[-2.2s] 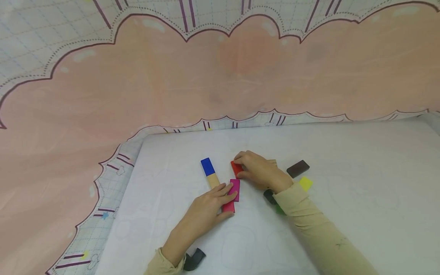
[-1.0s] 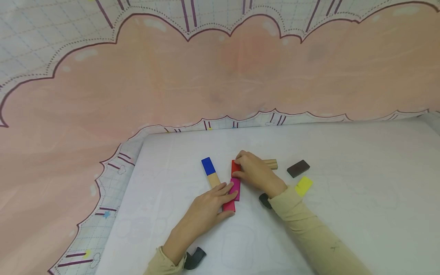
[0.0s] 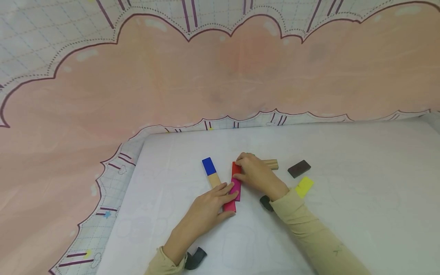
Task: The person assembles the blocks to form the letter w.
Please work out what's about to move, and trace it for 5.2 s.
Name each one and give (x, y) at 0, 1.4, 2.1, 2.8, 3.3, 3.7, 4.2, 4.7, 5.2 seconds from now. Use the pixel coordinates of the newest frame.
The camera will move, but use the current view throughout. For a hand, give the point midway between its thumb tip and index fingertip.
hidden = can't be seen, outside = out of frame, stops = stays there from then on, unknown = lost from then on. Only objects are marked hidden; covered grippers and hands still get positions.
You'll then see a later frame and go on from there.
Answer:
right hand: (230, 171) (241, 160) (242, 159) (240, 157) (237, 157) (235, 158) (235, 159) (236, 157) (241, 158)

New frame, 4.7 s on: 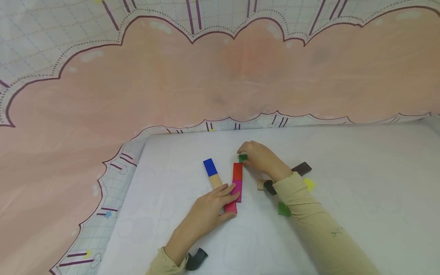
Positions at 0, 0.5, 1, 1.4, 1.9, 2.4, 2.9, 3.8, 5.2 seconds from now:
right hand: (237, 159) (242, 159) (247, 161) (251, 163) (256, 164) (260, 165) (259, 165) (258, 165) (255, 167)

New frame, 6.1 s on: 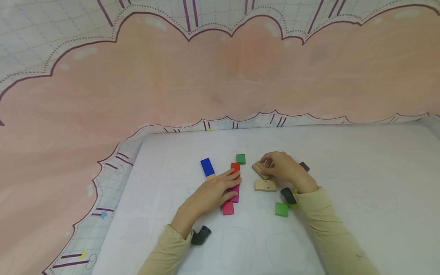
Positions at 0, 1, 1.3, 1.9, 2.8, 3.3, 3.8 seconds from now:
striped wooden block: (261, 170) (255, 171) (253, 171) stops
right hand: (256, 168) (249, 169) (248, 169) (246, 168) (245, 168) (246, 168) (253, 172)

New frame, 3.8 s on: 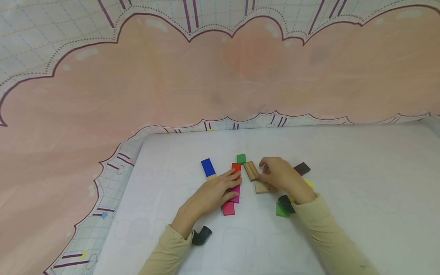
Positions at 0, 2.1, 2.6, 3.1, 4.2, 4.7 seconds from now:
right hand: (253, 173) (260, 187) (259, 187) (257, 186) stops

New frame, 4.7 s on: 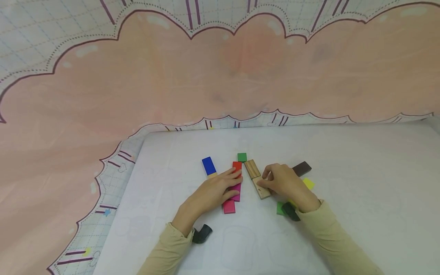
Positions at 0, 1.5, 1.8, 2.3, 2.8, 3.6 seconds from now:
right hand: (256, 182) (268, 197) (270, 200) (273, 204) (274, 209) (272, 208)

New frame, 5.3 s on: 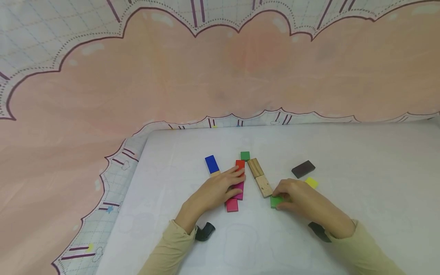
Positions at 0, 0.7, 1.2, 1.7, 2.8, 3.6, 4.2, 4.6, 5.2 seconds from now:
yellow rectangular block: (311, 183) (311, 183) (311, 183) (311, 183) (302, 193) (299, 192) (296, 189) (293, 188) (289, 186)
right hand: (269, 203) (269, 203) (271, 201) (281, 197) (293, 195) (291, 194) (287, 192) (285, 188) (281, 186)

